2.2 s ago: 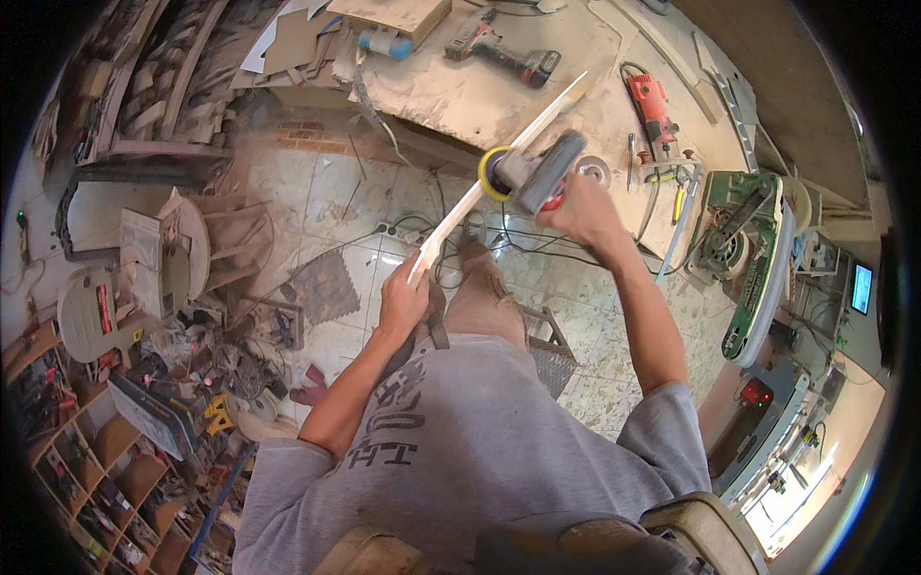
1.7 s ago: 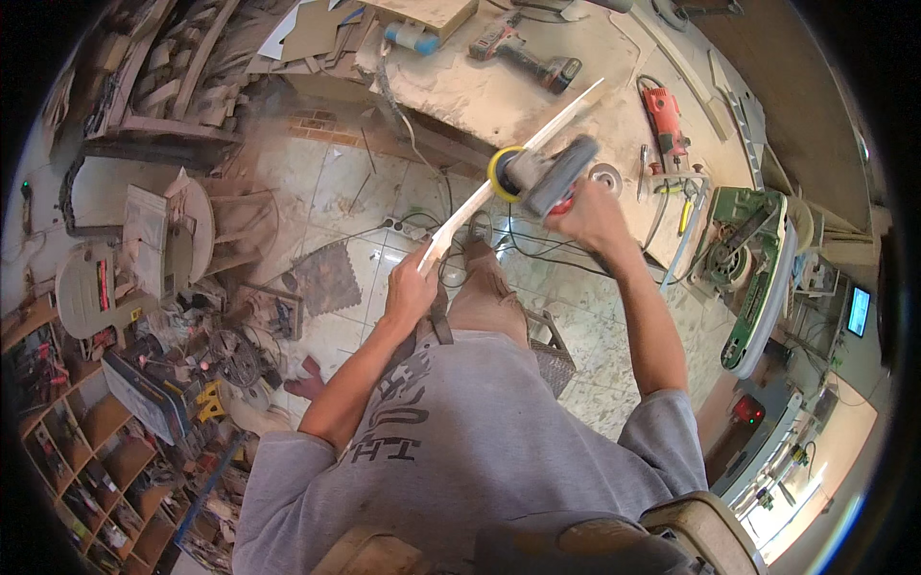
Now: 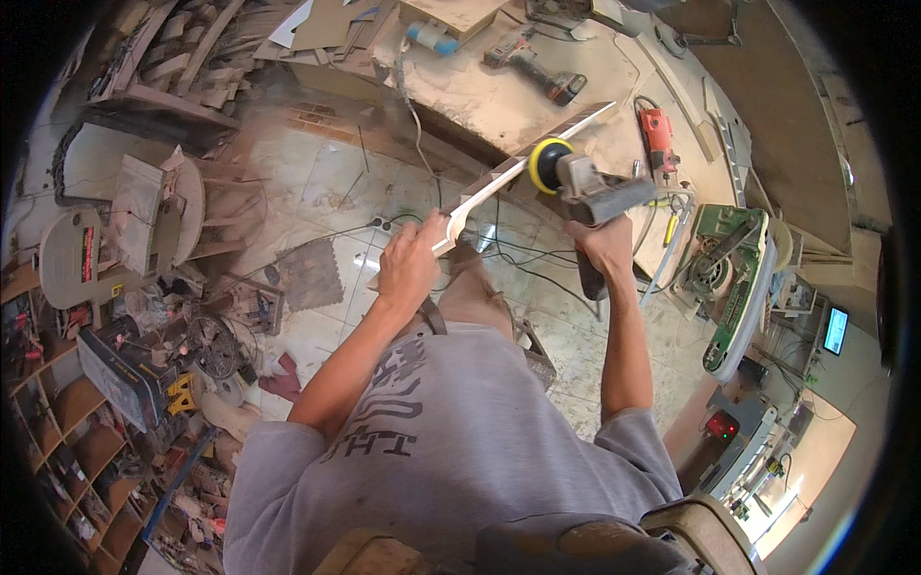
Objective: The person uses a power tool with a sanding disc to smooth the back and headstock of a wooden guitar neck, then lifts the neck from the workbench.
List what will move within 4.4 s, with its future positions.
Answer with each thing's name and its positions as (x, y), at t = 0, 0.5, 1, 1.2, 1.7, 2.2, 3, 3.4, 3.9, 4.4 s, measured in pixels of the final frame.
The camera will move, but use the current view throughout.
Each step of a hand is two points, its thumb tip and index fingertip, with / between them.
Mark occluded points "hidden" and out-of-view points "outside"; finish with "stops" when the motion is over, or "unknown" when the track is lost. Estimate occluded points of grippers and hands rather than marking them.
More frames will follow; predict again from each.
wooden guitar neck: (497, 178) (515, 173) (508, 174) (508, 178) (508, 169) (502, 170) (493, 170) (499, 167) (492, 173) (488, 170)
power sander with yellow disc: (589, 191) (589, 242) (587, 194) (608, 178) (544, 205) (599, 144) (593, 129) (507, 198) (587, 129) (519, 183)
left hand: (423, 251)/(433, 210) (427, 254)/(439, 213) (425, 257)/(434, 216) (428, 260)/(436, 220) (423, 257)/(429, 221) (425, 255)/(422, 226) (425, 262)/(416, 256) (426, 265)/(418, 259) (428, 265)/(422, 264) (418, 265)/(411, 259)
right hand: (567, 222)/(581, 214) (556, 267)/(577, 255) (573, 222)/(587, 210) (592, 209)/(601, 195) (537, 236)/(549, 215) (594, 179)/(603, 167) (592, 164)/(602, 155) (531, 230)/(543, 202) (590, 162)/(602, 152) (539, 217)/(553, 191)

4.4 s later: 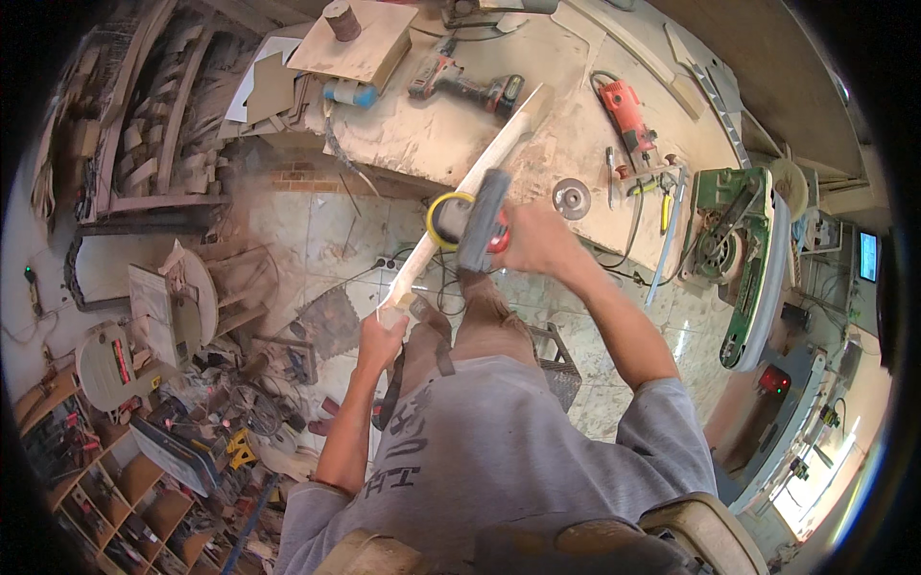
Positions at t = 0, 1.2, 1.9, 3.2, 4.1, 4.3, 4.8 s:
wooden guitar neck: (452, 206) (459, 211) (467, 211) (451, 232) (455, 263) stops
power sander with yellow disc: (472, 223) (503, 219) (594, 241) (511, 266) (483, 264) (494, 243) (468, 272)
left hand: (404, 319)/(399, 312) (390, 317)/(388, 283) (392, 321)/(385, 291) (410, 341)/(396, 340) (432, 333)/(427, 348) stops
right hand: (501, 255)/(512, 220) (512, 253)/(525, 224) (569, 273)/(590, 255) (505, 289)/(519, 257) (503, 295)/(521, 259) (510, 279)/(528, 247) (498, 303)/(508, 267)

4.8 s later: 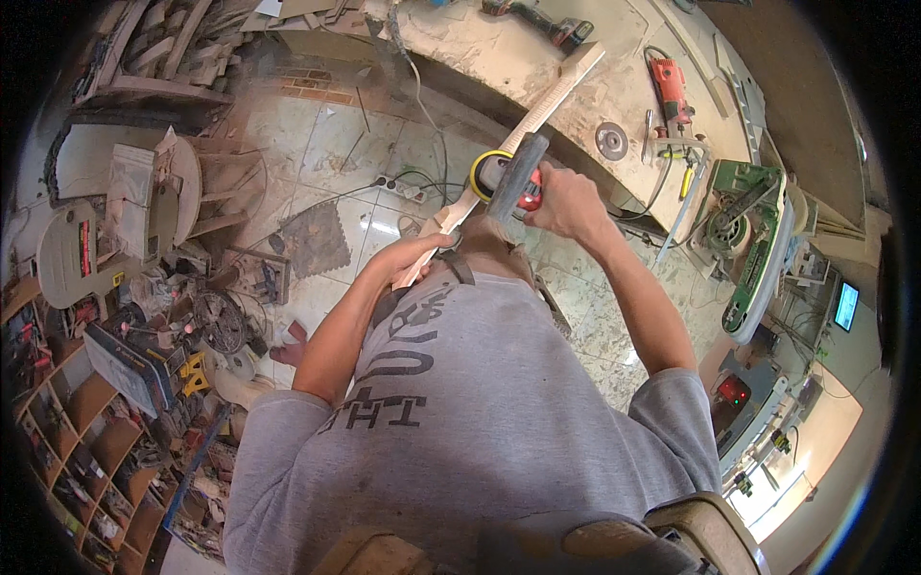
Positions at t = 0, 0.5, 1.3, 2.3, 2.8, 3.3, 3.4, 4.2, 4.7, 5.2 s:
wooden guitar neck: (489, 174) (492, 167) (491, 165) (478, 163) (479, 158) (476, 155) (477, 155) stops
power sander with yellow disc: (509, 177) (492, 202) (541, 155) (517, 148) (496, 159) (486, 148) (480, 152) (490, 131) (547, 105) (549, 110)
left hand: (452, 237)/(439, 255) (453, 236)/(439, 251) (450, 237)/(439, 242) (444, 232)/(432, 232) (442, 230)/(427, 230) (447, 231)/(416, 227) (447, 230)/(417, 227) (441, 226)/(406, 222) (434, 230)/(408, 227) (433, 236)/(413, 233)
right hand: (535, 213)/(549, 181) (523, 231)/(537, 198) (549, 195)/(570, 169) (526, 191)/(547, 163) (518, 199)/(534, 167) (507, 193)/(527, 163) (505, 192)/(525, 162) (513, 172)/(533, 153) (550, 141)/(572, 135) (562, 149)/(581, 137)

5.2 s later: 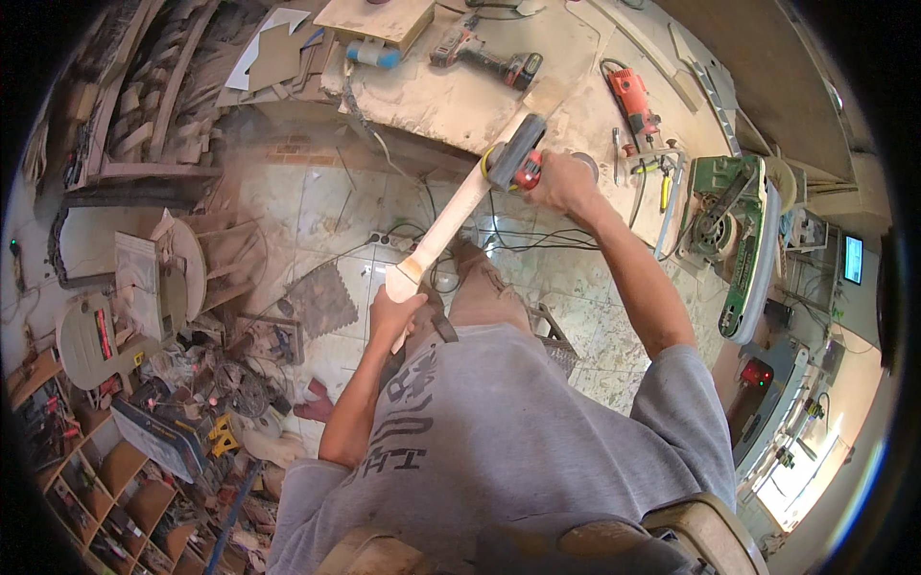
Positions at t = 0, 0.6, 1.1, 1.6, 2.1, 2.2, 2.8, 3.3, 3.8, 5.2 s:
power sander with yellow disc: (512, 157) (453, 238) (533, 117) (458, 224) (513, 164) (485, 211) (542, 119) (476, 228) (534, 127) (508, 249)
left hand: (424, 297)/(406, 295) (425, 296)/(407, 294) (424, 294)/(403, 293) (424, 295)/(408, 293) (424, 295)/(415, 299) (425, 295)/(415, 300) (424, 293)/(413, 301) (423, 292)/(413, 301) (422, 288)/(415, 296) (410, 312)/(398, 316)
right hand: (531, 195)/(548, 177) (487, 252)/(497, 227) (543, 160)/(564, 147) (486, 249)/(500, 225) (527, 204)/(547, 183) (511, 238)/(527, 209) (548, 158)/(569, 146) (505, 252)/(516, 222) (541, 170)/(560, 154) (506, 284)/(524, 268)

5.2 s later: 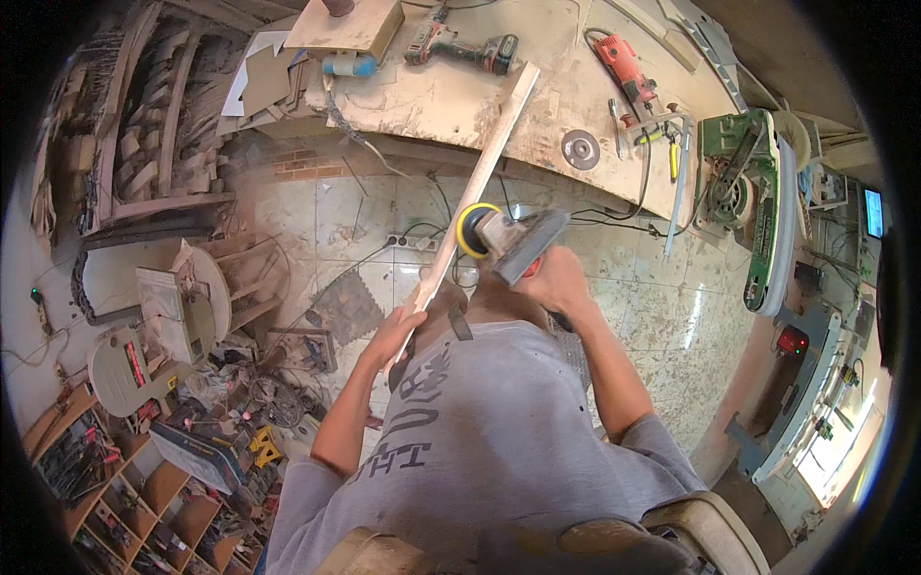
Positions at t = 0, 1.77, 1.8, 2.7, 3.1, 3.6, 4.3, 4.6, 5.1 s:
wooden guitar neck: (469, 201) (470, 217) (470, 216) (467, 217) (468, 216) (469, 217) (475, 223) stops
power sander with yellow disc: (511, 240) (519, 185) (520, 184) (514, 199) (524, 191) (533, 168) (505, 226) (516, 208) (513, 234)
left hand: (424, 314)/(415, 317) (422, 339)/(415, 343) (422, 339)/(416, 343) (420, 337)/(414, 344) (424, 338)/(401, 347) (426, 339)/(403, 348) (431, 337)/(422, 342) stops
right hand: (512, 277)/(531, 258) (530, 217)/(550, 199) (531, 212)/(551, 195) (530, 229)/(547, 208) (538, 223)/(555, 203) (537, 207)/(554, 185) (526, 243)/(541, 219) (529, 236)/(545, 211) (535, 255)/(549, 227)

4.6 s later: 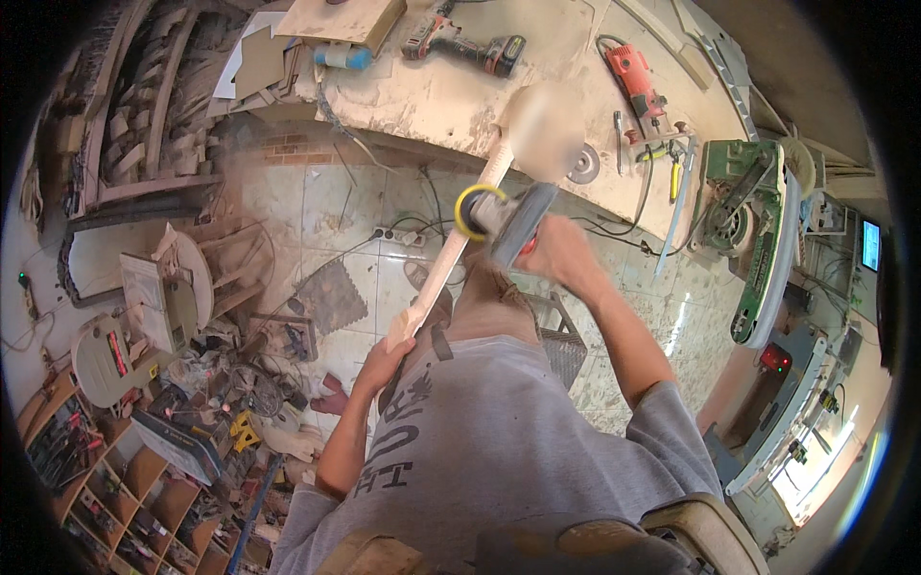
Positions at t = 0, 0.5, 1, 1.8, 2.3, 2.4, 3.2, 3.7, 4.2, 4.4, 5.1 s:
power sander with yellow disc: (507, 220) (501, 246) (516, 199) (521, 171) (533, 165) (492, 211) (475, 241) (541, 155) (451, 263) (521, 157) (489, 190)
left hand: (410, 339)/(406, 344) (412, 339)/(407, 342) (411, 333)/(407, 341) (409, 329)/(408, 337) (411, 329)/(412, 337) (412, 329)/(414, 338) (413, 335)/(397, 336) (410, 330)/(397, 330) (411, 332)/(392, 330) (408, 331)/(391, 329) (407, 332)/(383, 327)
right hand: (518, 251)/(536, 225) (522, 271)/(539, 242) (539, 232)/(559, 203) (538, 216)/(560, 192) (549, 210)/(567, 181) (521, 251)/(536, 212) (506, 276)/(519, 238) (554, 198)/(578, 183) (490, 284)/(500, 248) (534, 206)/(556, 185) (512, 231)/(533, 209)

